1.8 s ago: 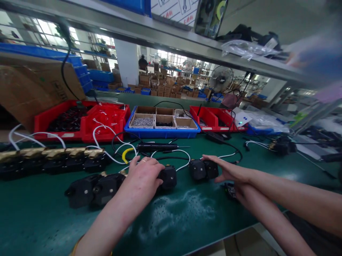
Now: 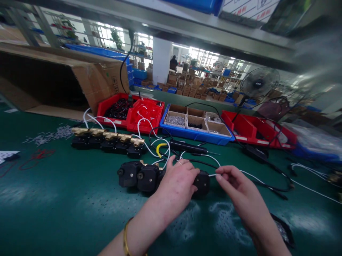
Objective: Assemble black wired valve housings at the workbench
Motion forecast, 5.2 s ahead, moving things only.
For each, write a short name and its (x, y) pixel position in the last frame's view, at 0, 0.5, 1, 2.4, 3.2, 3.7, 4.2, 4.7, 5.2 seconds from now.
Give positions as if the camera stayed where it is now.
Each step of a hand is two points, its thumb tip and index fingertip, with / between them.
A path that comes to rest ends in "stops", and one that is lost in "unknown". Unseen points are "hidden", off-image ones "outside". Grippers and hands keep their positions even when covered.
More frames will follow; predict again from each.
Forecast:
left hand: (197, 188)/(202, 177) (175, 182)/(181, 167) (173, 181)/(180, 168) (170, 191)/(181, 171) (194, 202)/(202, 194) (192, 216)/(197, 218) (173, 199)/(178, 200) (154, 190)/(159, 190) (170, 183)/(178, 174)
right hand: (220, 177)/(218, 174) (289, 240)/(281, 235) (280, 238)/(270, 227) (272, 222)/(272, 225) (235, 209)/(235, 217) (193, 211)/(196, 218) (193, 206)/(192, 203) (186, 227)/(180, 234) (186, 196)/(184, 200)

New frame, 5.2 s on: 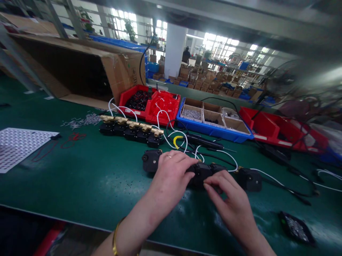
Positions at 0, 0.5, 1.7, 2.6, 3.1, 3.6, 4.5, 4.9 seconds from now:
black wired valve housing: (201, 175) (199, 176) (205, 176) (224, 175) (241, 178) stops
black wired valve housing: (218, 170) (218, 170) (218, 170) (243, 177) (258, 181) (256, 180) (256, 180) hidden
left hand: (190, 173)/(199, 164) (195, 174)/(204, 169) (195, 183)/(206, 161) (220, 184)/(227, 167) (241, 189)/(243, 168) (189, 190)/(199, 166) (180, 180)/(186, 163) (179, 179)/(187, 163)
right hand: (206, 186)/(203, 189) (203, 174)/(202, 177) (340, 247)/(334, 245) (297, 227)/(287, 223) (296, 226)/(297, 233) unknown

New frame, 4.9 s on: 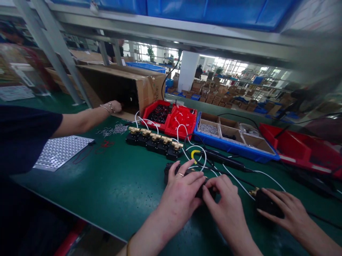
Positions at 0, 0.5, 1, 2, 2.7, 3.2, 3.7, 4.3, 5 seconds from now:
left hand: (201, 196)/(210, 180) (200, 193)/(210, 180) (203, 198)/(210, 180) (202, 186)/(211, 182) (202, 186)/(210, 181) (201, 186)/(209, 183) (201, 185)/(209, 184) (199, 186)/(209, 184) (200, 199)/(210, 181)
right hand: (206, 187)/(208, 192) (206, 188)/(206, 193) (206, 188)/(207, 191) (206, 185)/(206, 189) (213, 192)/(203, 189) (213, 195)/(204, 187) (208, 189)/(206, 188) (206, 190)/(202, 191) (214, 191)/(210, 192)

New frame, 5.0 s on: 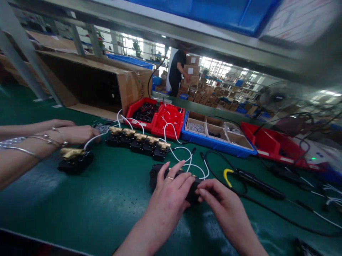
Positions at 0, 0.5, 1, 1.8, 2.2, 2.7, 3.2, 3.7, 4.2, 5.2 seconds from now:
black wired valve housing: (194, 191) (217, 195) (233, 191) stops
left hand: (188, 199)/(197, 180) (213, 206)/(218, 185) (231, 203)/(235, 184) (228, 201)/(233, 182) stops
right hand: (200, 190)/(197, 192) (232, 190)/(230, 190) (250, 194)/(246, 192) (257, 229)/(253, 230) (259, 241)/(252, 241) (251, 243)/(250, 252) (241, 195)/(238, 198) (232, 187)/(235, 193) (235, 192)/(232, 192) (232, 190)/(234, 196)

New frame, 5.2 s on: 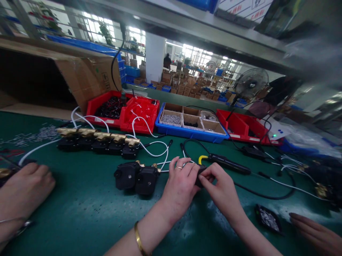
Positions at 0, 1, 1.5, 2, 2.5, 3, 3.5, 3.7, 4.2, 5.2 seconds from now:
black wired valve housing: (146, 181) (146, 181) (146, 181) (146, 181) (146, 181) (146, 181) (155, 181) (154, 182) (157, 180) (154, 179)
left hand: (197, 187)/(201, 170) (198, 187)/(202, 170) (197, 189)/(201, 169) (196, 189)/(201, 168) (147, 187)/(156, 164) (137, 197)/(148, 170) (153, 193)/(155, 173) (152, 194)/(154, 173) (153, 194)/(154, 174) (140, 189)/(140, 160)
right hand: (201, 176)/(203, 181) (201, 176)/(201, 179) (201, 176)/(204, 171) (218, 174)/(217, 172) (210, 191)/(207, 192) (203, 202)/(203, 198) (158, 186)/(155, 189) (152, 182)/(151, 186) (152, 178)/(155, 177) (276, 217)/(273, 216)

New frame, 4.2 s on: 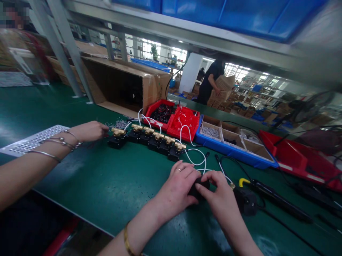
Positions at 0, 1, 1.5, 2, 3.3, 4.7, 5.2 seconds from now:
black wired valve housing: (176, 175) (176, 175) (176, 175) (184, 177) (178, 179) (183, 178) (185, 177)
left hand: (197, 200)/(202, 181) (187, 191)/(191, 164) unknown
right hand: (199, 184)/(202, 184) outside outside unknown

